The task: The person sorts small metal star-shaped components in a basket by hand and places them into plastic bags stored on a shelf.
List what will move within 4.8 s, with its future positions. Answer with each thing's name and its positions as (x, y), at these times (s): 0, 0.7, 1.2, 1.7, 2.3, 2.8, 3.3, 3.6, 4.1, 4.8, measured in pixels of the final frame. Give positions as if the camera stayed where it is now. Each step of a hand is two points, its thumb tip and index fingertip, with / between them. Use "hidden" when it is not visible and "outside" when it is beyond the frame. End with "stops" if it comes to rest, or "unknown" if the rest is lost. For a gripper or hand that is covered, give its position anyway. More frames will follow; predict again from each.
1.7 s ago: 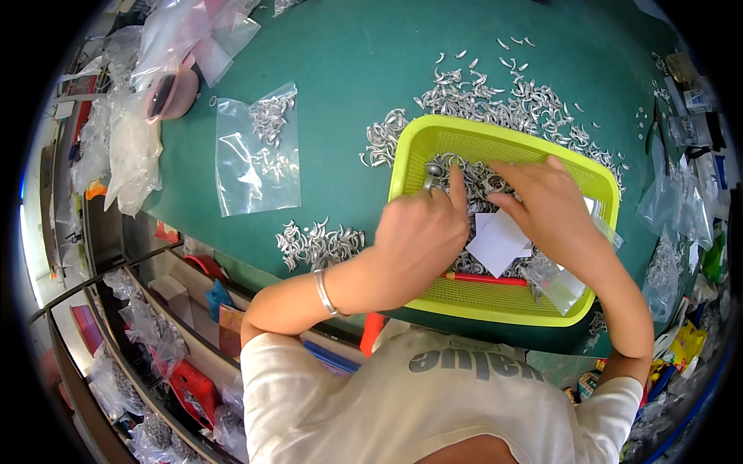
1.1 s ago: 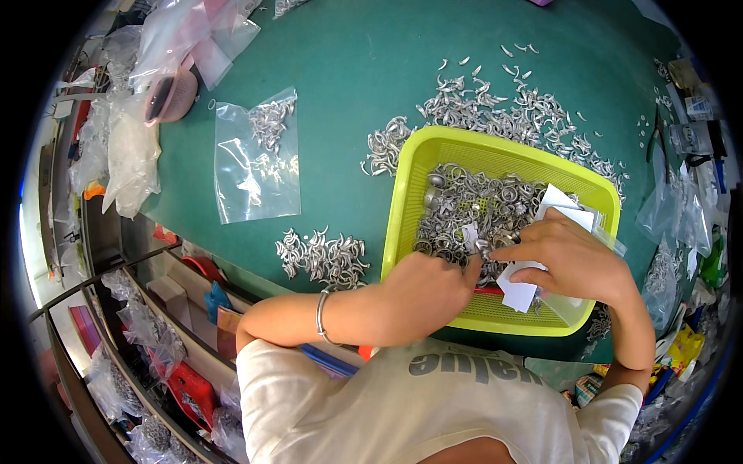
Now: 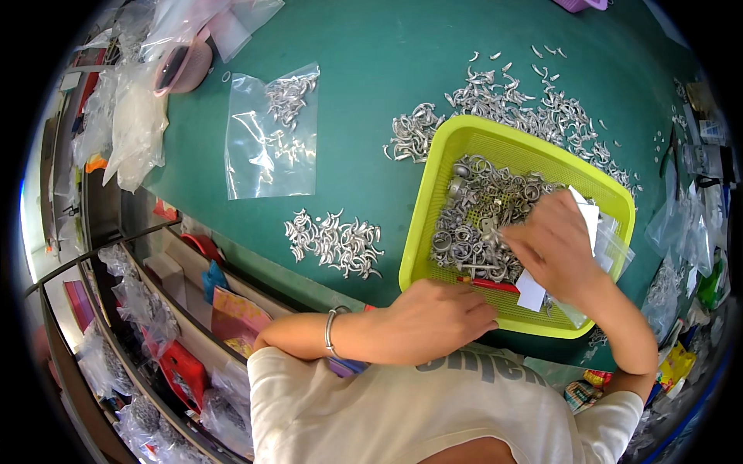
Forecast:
star-shaped metal component: hidden (444, 259) (427, 212) (427, 214) (420, 213) (417, 214) (417, 216) (418, 213) (406, 207) (399, 188)
left hand: (479, 327)/(487, 313) (441, 265)/(438, 256) (425, 226)/(428, 224) (424, 227)/(430, 224) (418, 228)/(425, 223) (419, 228)/(419, 227) (417, 230)/(420, 226) (417, 228)/(418, 226) (403, 220)/(406, 213) (393, 194)/(406, 197)
right hand: (515, 247)/(510, 236) (632, 274)/(637, 259) (564, 267)/(565, 246) (507, 246)/(491, 222) (524, 237)/(516, 218) (515, 229)/(496, 200) (512, 265)/(508, 244) (562, 255)/(564, 231) (614, 264)/(620, 256) (581, 237)/(565, 235)

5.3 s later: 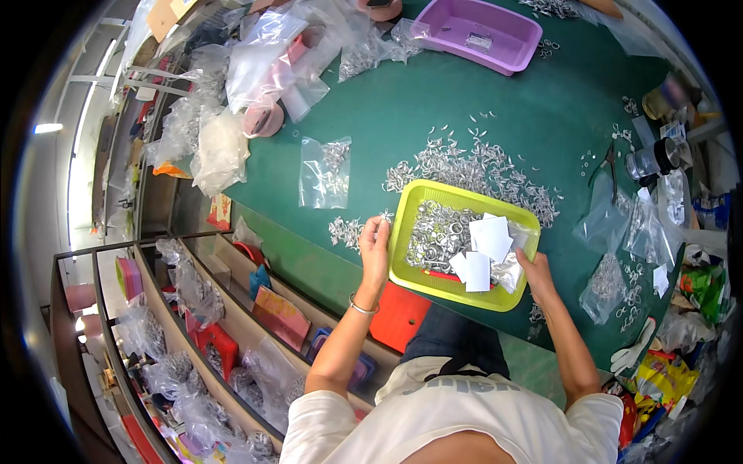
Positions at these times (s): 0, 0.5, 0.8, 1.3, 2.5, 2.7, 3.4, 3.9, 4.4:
lime green plastic basket: (463, 245) (484, 250) (519, 232) (517, 216) (520, 211) (520, 211) (520, 211) (518, 217) (519, 210)
star-shaped metal component: (387, 217) (411, 210) hidden hidden hidden hidden hidden hidden hidden
white paper slips: (484, 248) (484, 248) (484, 248) (484, 248) (533, 213) (535, 209) (530, 196) stops
small clear zip bag: (512, 258) (512, 258) (512, 258) (512, 258) (557, 223) (558, 223) (564, 218) stops
left hand: (384, 219)/(389, 224) (405, 213)/(409, 220) (438, 176)/(441, 184) (445, 169)/(450, 177) (446, 177)/(452, 184) stops
right hand: (516, 250)/(512, 252) (534, 262)/(529, 258) (569, 258)/(563, 256) (565, 231)/(560, 231) (550, 205)/(545, 210) (565, 203)/(559, 207) (595, 238)/(590, 234) (562, 244)/(560, 246) (552, 216)/(554, 208)

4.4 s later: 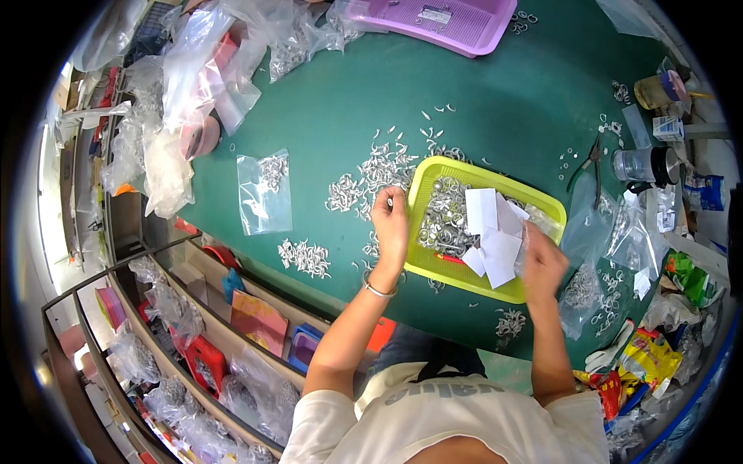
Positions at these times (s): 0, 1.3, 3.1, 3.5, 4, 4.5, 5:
lime green plastic basket: (484, 229) (484, 229) (582, 78) (572, 91) (572, 91) (572, 91) hidden
star-shaped metal component: hidden (444, 235) (365, 267) (366, 330) (396, 370) (328, 342) (201, 323)
small metal ring component: hidden hidden hidden hidden hidden (335, 331) (210, 297)
small silver metal components: hidden hidden (365, 274) (368, 336) (400, 375) (332, 347) (249, 354)
left hand: (399, 189)/(406, 194) (434, 221)/(443, 223) (353, 254)/(360, 255) (350, 321)/(361, 322) (379, 366)/(387, 363) (312, 336)/(320, 336) (203, 327)/(207, 327)
right hand: (523, 234)/(525, 225) (469, 231)/(461, 235) (613, 118)/(610, 121) (575, 131)/(577, 135) (403, 352)/(403, 348) (328, 329)/(330, 323) (205, 293)/(214, 299)

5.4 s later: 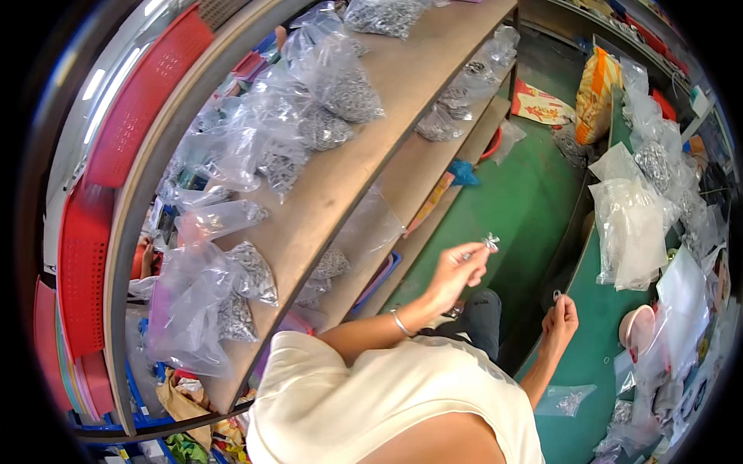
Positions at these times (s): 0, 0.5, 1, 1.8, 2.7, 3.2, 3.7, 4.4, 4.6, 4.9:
star-shaped metal component: (491, 242) (483, 202) (405, 169) (482, 82) (501, 80) (510, 78) (516, 84) (501, 89) (496, 91) (467, 95)
small metal ring component: (557, 297) (522, 168) hidden hidden hidden hidden hidden hidden hidden hidden
small silver metal components: (465, 342) (465, 223) (393, 189) hidden (492, 84) (494, 91) (504, 92) (493, 101) (483, 120) (468, 126)
left hand: (487, 248)/(496, 252) (481, 213)/(487, 212) (407, 175)/(411, 174) (476, 83)/(482, 86) (501, 86)/(498, 84) (496, 89)/(493, 85) (505, 93)/(494, 82) (486, 94)/(481, 88) (472, 112)/(472, 107) (457, 121)/(459, 115)
right hand: (562, 296)/(556, 296) (526, 174)/(522, 173) (346, 37)/(350, 41) (486, 80)/(481, 79) (506, 78)/(498, 75) (514, 78)/(509, 77) (519, 83)/(511, 82) (501, 82)/(495, 86) (486, 82)/(477, 85) (472, 81)/(453, 85)

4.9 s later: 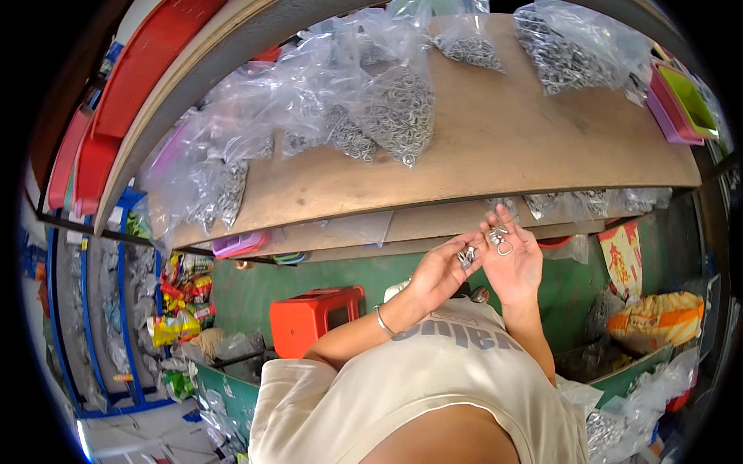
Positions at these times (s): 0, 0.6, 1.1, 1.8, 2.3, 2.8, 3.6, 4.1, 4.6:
star-shaped metal component: (497, 235) (521, 273) (531, 271) (551, 267) (546, 245) hidden hidden hidden hidden
small silver metal components: (467, 256) (478, 286) (511, 292) (524, 275) (522, 251) (430, 247) (271, 305) (245, 321) hidden
left hand: (462, 241)/(476, 236) (490, 270)/(499, 268) (521, 277)/(529, 277) (533, 263)/(541, 258) (524, 254)/(530, 230) (451, 246)/(440, 233) (267, 293)/(273, 291) (239, 310)/(243, 308) (241, 283)/(245, 277)
right hand: (521, 228)/(499, 209) (538, 260)/(528, 251) (538, 271)/(536, 257) (555, 263)/(553, 252) (553, 245)/(547, 230) (459, 210)/(428, 205) (265, 291)/(266, 290) (225, 300)/(229, 297) (177, 181)/(181, 188)

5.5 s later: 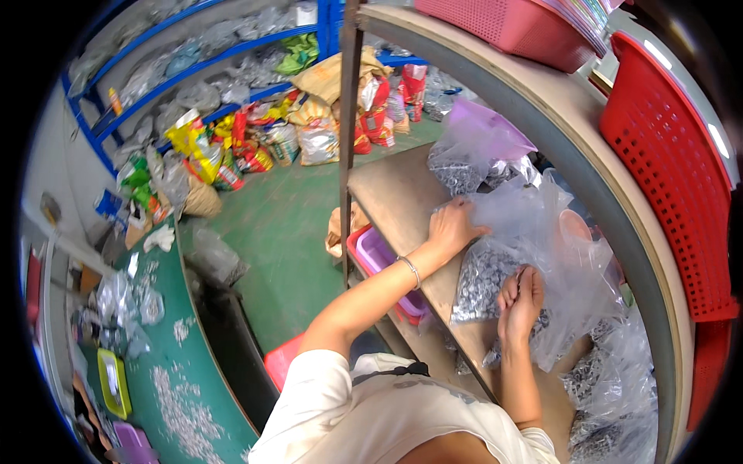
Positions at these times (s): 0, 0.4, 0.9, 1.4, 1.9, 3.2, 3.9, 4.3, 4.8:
clear plastic bag of flat metal parts: (488, 282) (483, 280) (483, 280) (483, 280) (483, 280) (480, 262) (498, 270) (502, 270) (511, 282)
clear plastic bag of metal parts: (499, 211) (493, 214) (481, 219) (462, 218) (461, 211) (459, 211) (470, 220) stops
left hand: (481, 224)/(471, 210) (479, 220)/(466, 222) (496, 218)/(494, 200) (492, 196)/(498, 186) (500, 195)/(510, 184) (495, 197)/(499, 187) (553, 266)/(553, 270) (565, 227)/(575, 228) (489, 359)/(512, 356)
right hand: (530, 268)/(518, 274) (512, 231)/(517, 218) (513, 226)/(520, 217) (505, 237)/(511, 230) (508, 239)/(513, 234) (521, 227)/(530, 229) (531, 270)/(538, 276) (567, 283)/(567, 287) (506, 399)/(528, 355)

